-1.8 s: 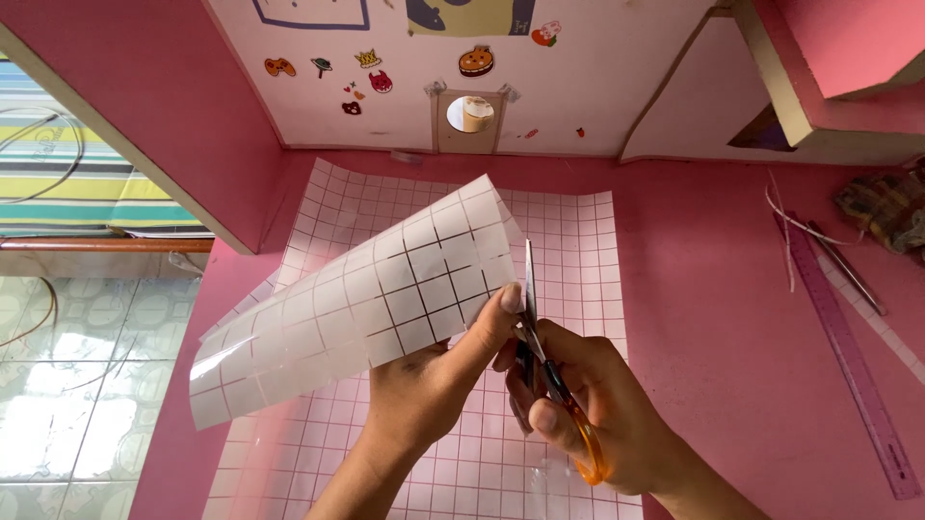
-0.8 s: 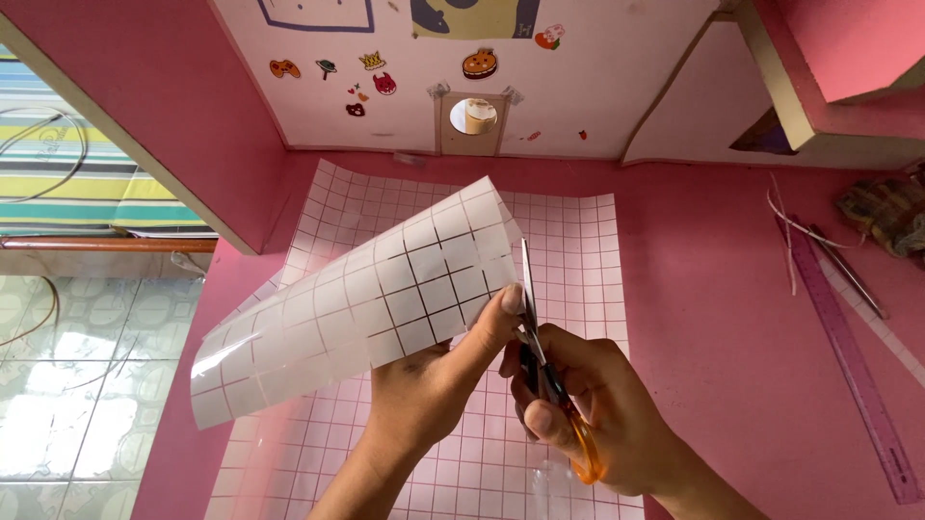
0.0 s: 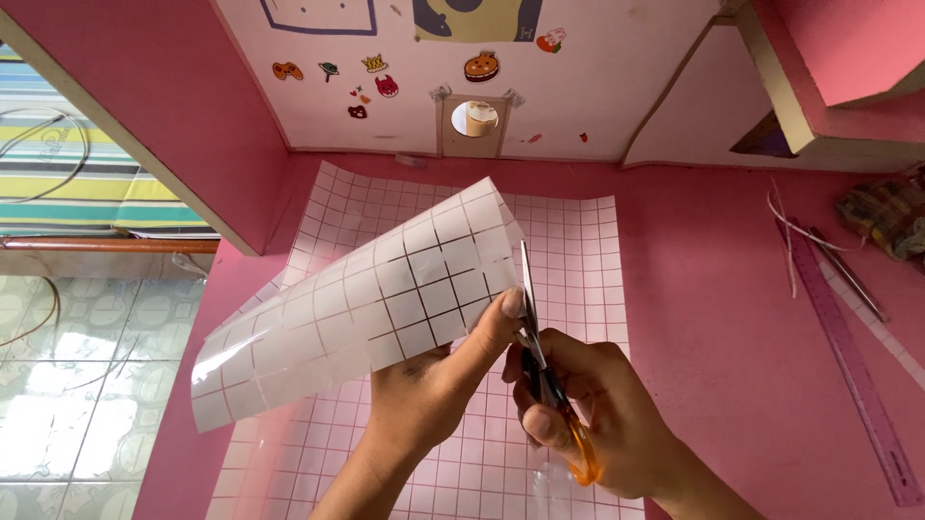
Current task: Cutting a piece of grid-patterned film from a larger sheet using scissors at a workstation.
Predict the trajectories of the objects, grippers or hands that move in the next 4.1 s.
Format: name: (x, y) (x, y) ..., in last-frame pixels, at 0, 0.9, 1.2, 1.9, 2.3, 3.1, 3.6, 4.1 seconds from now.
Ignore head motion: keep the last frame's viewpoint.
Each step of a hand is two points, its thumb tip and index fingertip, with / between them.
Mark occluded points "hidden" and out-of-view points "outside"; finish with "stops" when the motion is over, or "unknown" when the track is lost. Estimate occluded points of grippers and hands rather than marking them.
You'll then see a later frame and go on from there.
left hand: (522, 288)/(495, 362) (522, 288)/(501, 361) (521, 289)/(502, 360) (506, 296)/(516, 334) (518, 294)/(518, 356) (516, 295)/(517, 347) (512, 295)/(516, 336) (515, 296)/(515, 339)

